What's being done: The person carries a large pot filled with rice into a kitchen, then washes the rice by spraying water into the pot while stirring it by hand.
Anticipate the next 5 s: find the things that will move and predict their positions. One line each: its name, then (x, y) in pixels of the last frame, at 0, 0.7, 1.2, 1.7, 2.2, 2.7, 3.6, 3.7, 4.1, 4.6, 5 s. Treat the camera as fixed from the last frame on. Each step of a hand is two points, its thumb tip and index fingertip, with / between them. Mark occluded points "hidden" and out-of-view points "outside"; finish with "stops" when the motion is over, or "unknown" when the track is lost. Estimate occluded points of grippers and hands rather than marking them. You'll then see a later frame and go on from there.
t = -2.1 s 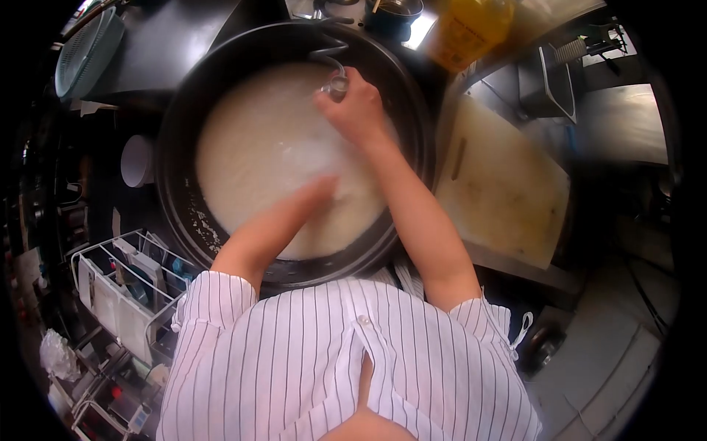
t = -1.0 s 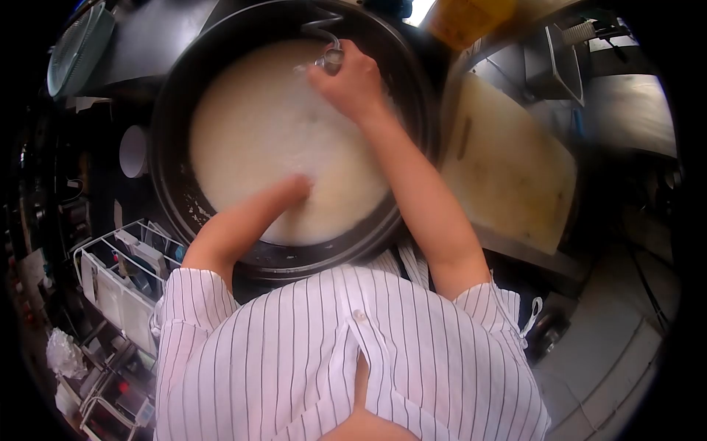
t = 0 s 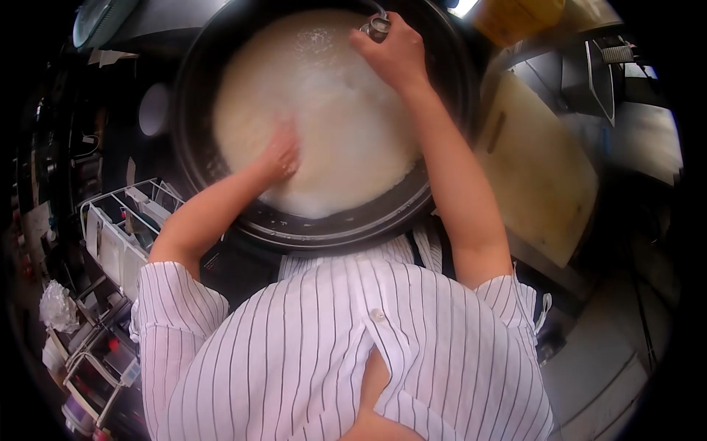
metal spray nozzle with coiled hose: (378, 26) (374, 33) (368, 34) (367, 29) (375, 31) (374, 29) (390, 26) (387, 26) (390, 37) (387, 36) (382, 31)
left hand: (296, 148)/(297, 132) (321, 88)/(320, 75) (263, 93)/(246, 101) (322, 155)/(318, 163) (330, 56)/(337, 57) (279, 97)/(295, 105) (376, 92)/(381, 90) (392, 125)/(399, 112) (405, 85)/(409, 68) (306, 101)/(304, 86) (371, 160)/(380, 146)
right hand: (354, 34)/(375, 25) (351, 39)/(374, 29) (347, 41)/(370, 30) (344, 38)/(368, 27) (353, 38)/(375, 30) (352, 35)/(375, 27) (366, 30)/(385, 26) (364, 30)/(383, 26) (368, 38)/(386, 30) (370, 38)/(389, 28) (364, 34)/(384, 25)

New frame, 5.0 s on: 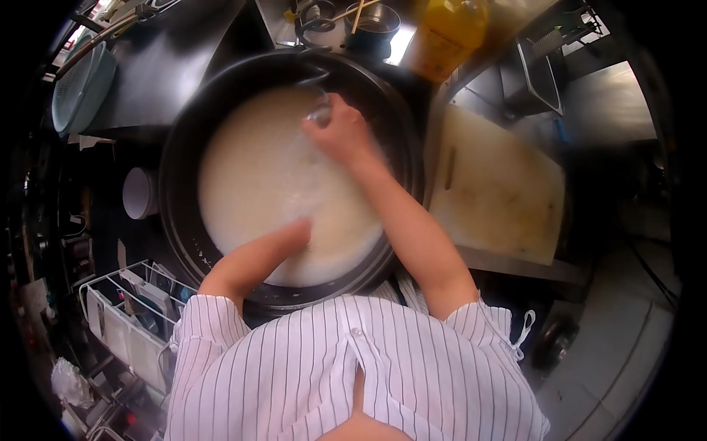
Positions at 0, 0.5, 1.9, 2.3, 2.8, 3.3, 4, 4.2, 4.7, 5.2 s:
metal spray nozzle with coiled hose: (321, 114) (326, 116) (328, 111) (321, 104) (317, 105) (309, 114) (308, 113) (308, 111) (304, 113) (299, 113)
left hand: (341, 224)/(347, 208) (323, 122)/(318, 108) (315, 145)/(313, 133) (254, 188)/(252, 177) (338, 218)/(340, 220) (316, 153)/(322, 156) (246, 157)/(237, 163) (254, 203)/(250, 204) (327, 216)/(334, 220) (315, 167)/(311, 150)
right hand: (307, 121)/(323, 106) (315, 121)/(329, 107) (317, 116)/(334, 103) (309, 112)/(327, 97) (304, 114)/(323, 100) (291, 127)/(304, 111) (292, 124)/(306, 105) (291, 124)/(305, 101) (287, 125)/(300, 105) (288, 121)/(309, 101)

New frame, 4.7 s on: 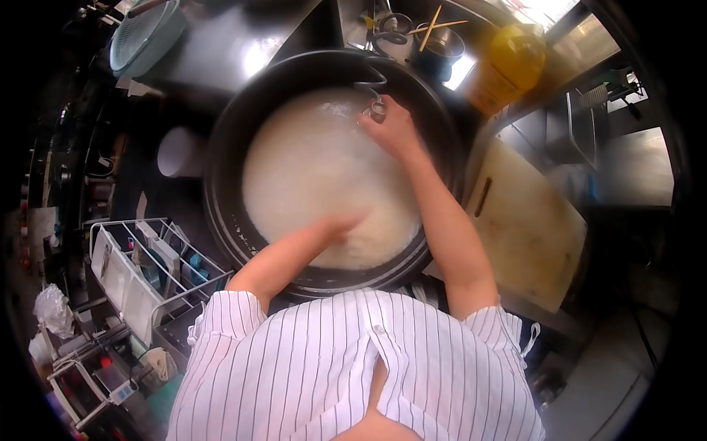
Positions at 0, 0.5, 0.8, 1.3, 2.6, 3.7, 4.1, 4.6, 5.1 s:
left hand: (362, 216)/(366, 221) (370, 163)/(369, 148) (378, 215)/(385, 195) (344, 166)/(341, 153) (341, 142)/(341, 135) (305, 213)/(304, 213) (362, 213)/(371, 226) (284, 169)/(283, 170) (356, 219)/(361, 229)

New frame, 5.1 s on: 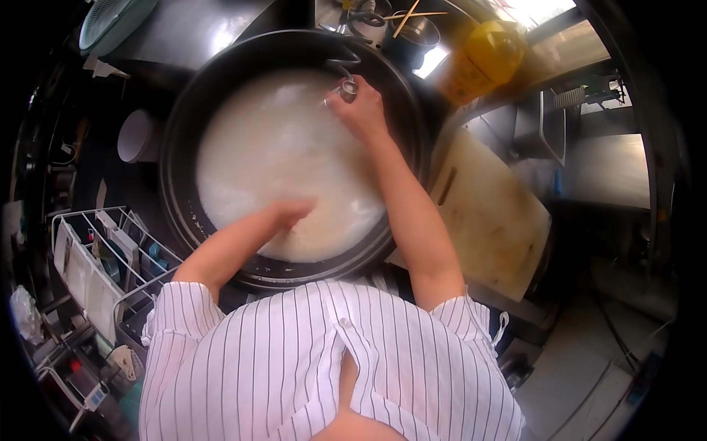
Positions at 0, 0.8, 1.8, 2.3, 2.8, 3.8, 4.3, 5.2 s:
left hand: (316, 205)/(321, 215) (355, 178)/(371, 163) (306, 227)/(313, 219) (332, 149)/(334, 142) (291, 120)/(304, 128) (257, 109)/(249, 102) (318, 186)/(320, 176) (258, 204)/(256, 202)

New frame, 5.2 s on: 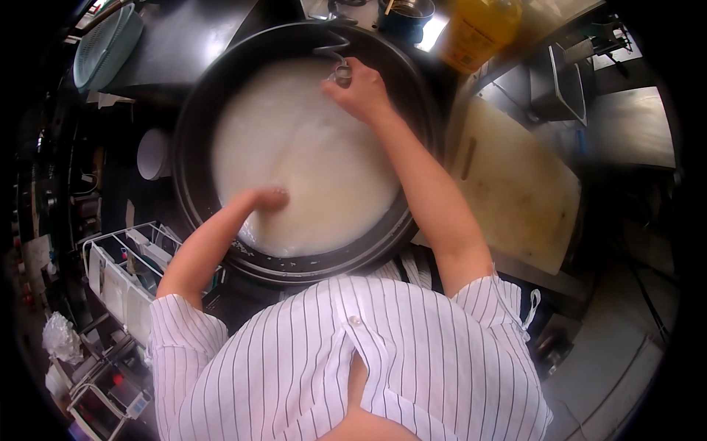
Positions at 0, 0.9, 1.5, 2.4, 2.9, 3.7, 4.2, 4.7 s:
left hand: (281, 202)/(279, 201) (357, 221)/(372, 209) (320, 150)/(328, 137) (363, 169)/(370, 159) (322, 114)/(323, 107) (335, 212)/(339, 206) (327, 134)/(325, 129) (282, 186)/(279, 183)

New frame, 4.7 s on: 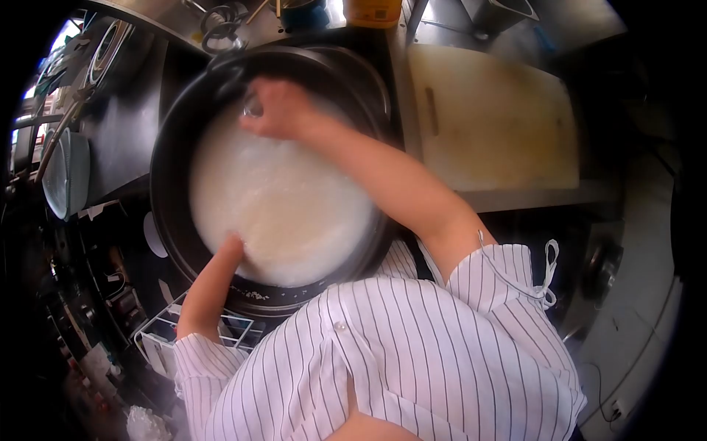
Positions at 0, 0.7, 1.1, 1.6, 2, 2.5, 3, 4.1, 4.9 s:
metal spray nozzle with coiled hose: (252, 107) (251, 111) (247, 114) (254, 107) (253, 107) (252, 103) (252, 103) (266, 98) (259, 99)
left hand: (273, 219)/(270, 216) (301, 133)/(314, 134) (264, 138)/(279, 135) (231, 174)/(226, 179) (315, 205)/(316, 205) (235, 184)/(233, 184) (323, 154)/(338, 157) (320, 133)/(318, 121) (261, 207)/(258, 200)

